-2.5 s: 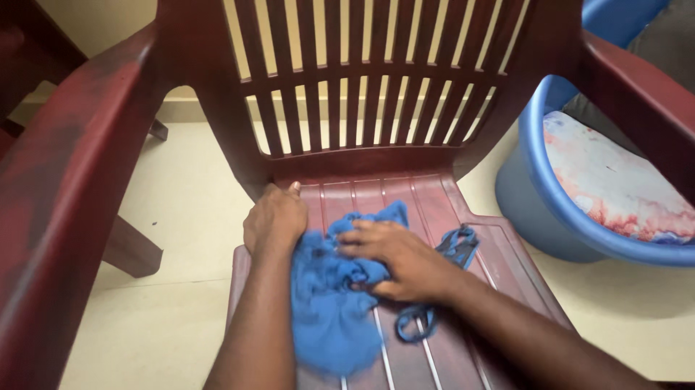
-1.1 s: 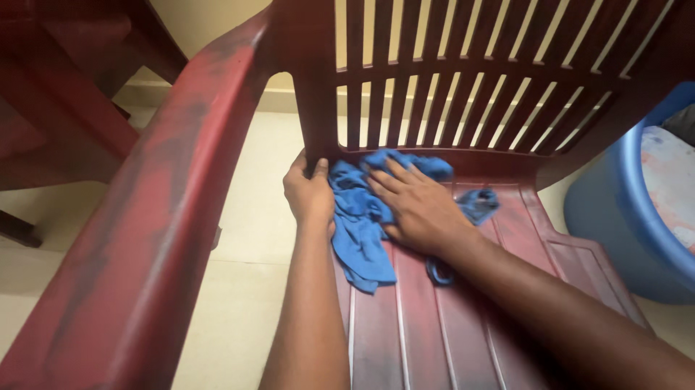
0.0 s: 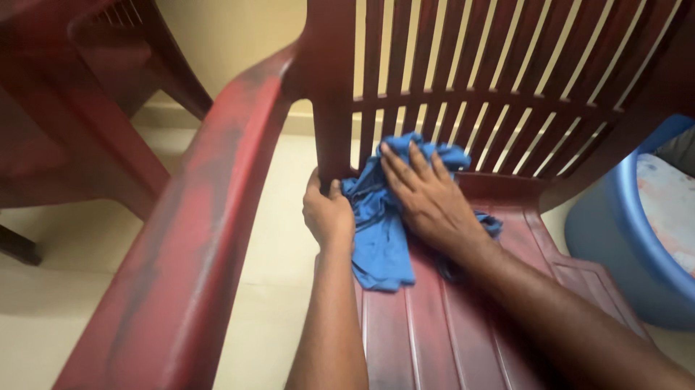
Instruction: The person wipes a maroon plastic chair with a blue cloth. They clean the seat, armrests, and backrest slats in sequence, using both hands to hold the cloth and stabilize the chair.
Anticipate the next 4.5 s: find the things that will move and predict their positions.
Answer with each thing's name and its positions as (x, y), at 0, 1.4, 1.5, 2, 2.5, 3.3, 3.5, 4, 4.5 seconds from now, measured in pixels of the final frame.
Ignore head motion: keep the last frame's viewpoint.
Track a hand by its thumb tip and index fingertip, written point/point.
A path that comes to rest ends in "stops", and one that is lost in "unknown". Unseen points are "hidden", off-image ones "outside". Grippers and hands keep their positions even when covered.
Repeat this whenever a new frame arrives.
blue cloth: (386, 211) (399, 194) (444, 193) (412, 183) (385, 159) (404, 120) (407, 112) (386, 106) (380, 117)
left hand: (337, 182)/(328, 167) (341, 119)/(313, 109) (334, 116)/(295, 125) outside outside outside outside outside outside
right hand: (395, 194)/(383, 154) (388, 230)/(374, 201) (378, 223)/(365, 199) (413, 95)/(408, 78) (367, 64)/(364, 25) outside outside outside outside

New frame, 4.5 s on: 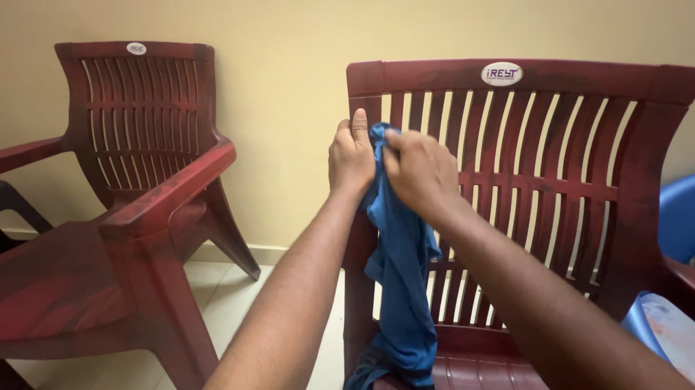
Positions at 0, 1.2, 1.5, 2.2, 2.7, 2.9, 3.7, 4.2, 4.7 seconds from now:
blue cloth: (402, 260) (406, 240) (405, 264) (406, 274) (407, 250) (403, 268) (412, 268) (411, 255) (414, 240)
left hand: (358, 110)/(360, 130) (363, 121)/(356, 133) stops
right hand: (387, 147)/(385, 135) (387, 106)/(393, 96) (389, 158)/(390, 150) (392, 171)/(389, 165) (388, 126)/(386, 116) (388, 154)/(386, 145) (394, 167)/(392, 157) (392, 147)/(393, 136) (396, 106)/(391, 89)

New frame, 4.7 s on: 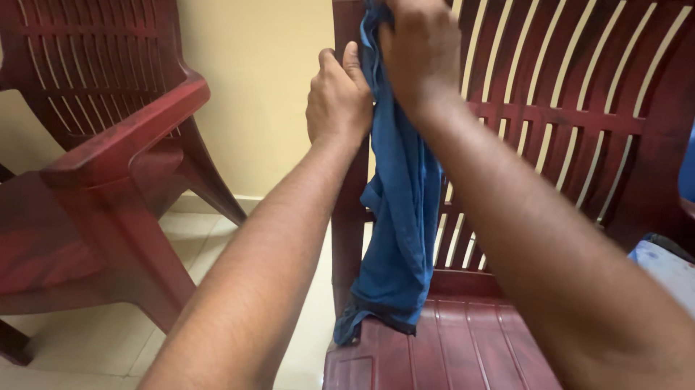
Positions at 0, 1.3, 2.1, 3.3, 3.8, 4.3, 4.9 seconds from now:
blue cloth: (402, 184) (402, 183) (416, 212) (413, 193) (411, 207) (400, 228) (430, 221)
left hand: (350, 45)/(331, 55) (352, 44)/(335, 56) (370, 52)/(332, 53) (366, 51)/(332, 57) (370, 52)/(334, 57) (345, 40)/(348, 65) (378, 56)/(349, 67)
right hand: (388, 22)/outside (387, 48)/(381, 32) (403, 107)/(397, 90) (402, 45)/(398, 51) (405, 69)/(401, 78) (399, 138)/(391, 110) (440, 136)/(432, 121)

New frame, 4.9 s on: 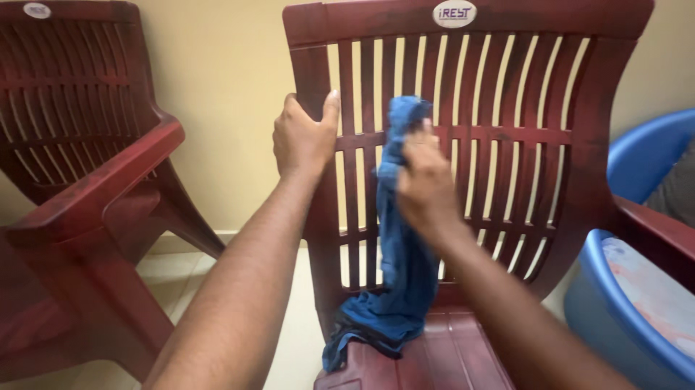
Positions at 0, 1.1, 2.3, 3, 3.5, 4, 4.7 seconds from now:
blue cloth: (404, 244) (422, 258) (411, 262) (380, 222) (367, 219) (370, 213) (364, 263)
left hand: (334, 93)/(308, 102) (333, 93)/(291, 97) (342, 187)/(293, 157) (307, 92)/(289, 99) (309, 89)/(291, 98) (310, 87)/(294, 98) (322, 89)/(295, 105)
right hand: (403, 161)/(394, 148) (395, 149)/(395, 149) (402, 166)/(404, 160) (327, 93)/(335, 91) (329, 85)/(334, 78) (328, 63)/(333, 55) (339, 169)/(341, 157)

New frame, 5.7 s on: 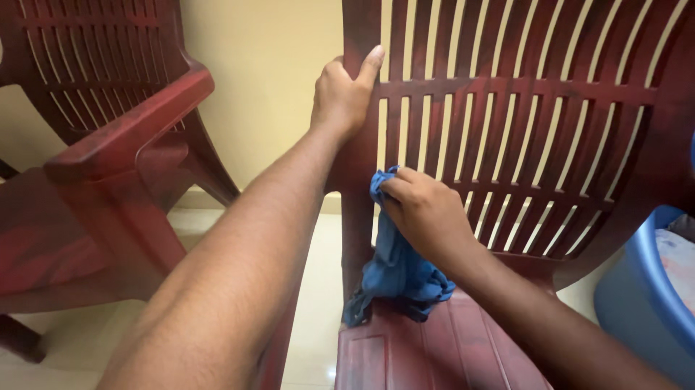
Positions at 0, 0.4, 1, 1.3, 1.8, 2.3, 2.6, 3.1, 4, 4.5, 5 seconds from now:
blue cloth: (400, 262) (418, 223) (408, 222) (398, 267) (398, 248) (413, 208) (403, 212) (422, 191) (430, 158) (425, 219) (446, 171)
left hand: (380, 52)/(354, 64) (372, 48)/(343, 65) (366, 44)/(337, 61) (365, 43)/(342, 62) (366, 47)/(337, 59) (364, 45)/(337, 55) (365, 44)/(338, 54) (384, 54)/outside (385, 58)/outside (380, 66)/outside (377, 75)/outside
right hand: (386, 200)/(389, 192) (395, 101)/(392, 85) (384, 106)/(387, 99) (383, 182)/(387, 179) (381, 161)/(393, 159) (392, 78)/(397, 70) (384, 91)/(388, 85) (403, 43)/(410, 38) outside (426, 111)/(420, 98) (439, 35)/(437, 21)

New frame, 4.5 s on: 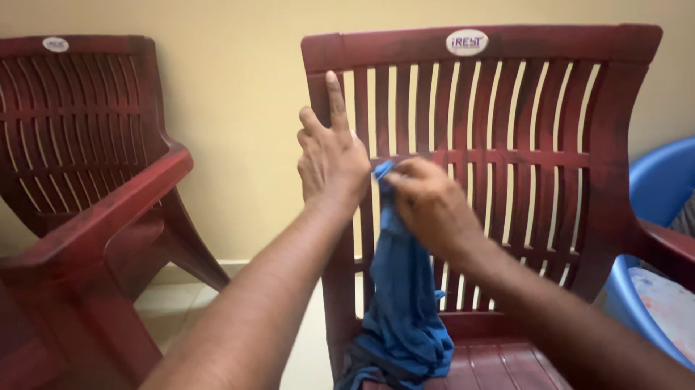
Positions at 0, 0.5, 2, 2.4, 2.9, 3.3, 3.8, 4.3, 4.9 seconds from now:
blue cloth: (404, 287) (420, 236) (419, 271) (418, 281) (431, 222) (429, 254) (428, 270) (430, 247) (425, 286)
left hand: (350, 142)/(322, 77) (348, 150)/(337, 83) (368, 148)/(372, 109) (372, 145)/(374, 106) (380, 154)/(370, 104) (411, 191)/(366, 105) (416, 190)/(366, 106) (414, 182)/(371, 105) (386, 164)/(372, 110)
right hand: (394, 182)/(388, 171) (398, 117)/(396, 105) (393, 160)/(395, 153) (392, 176)/(388, 165) (417, 84)/(421, 74) (411, 135)/(413, 125) (403, 158)/(403, 155) (408, 113)/(410, 106) (419, 179)/(416, 170)

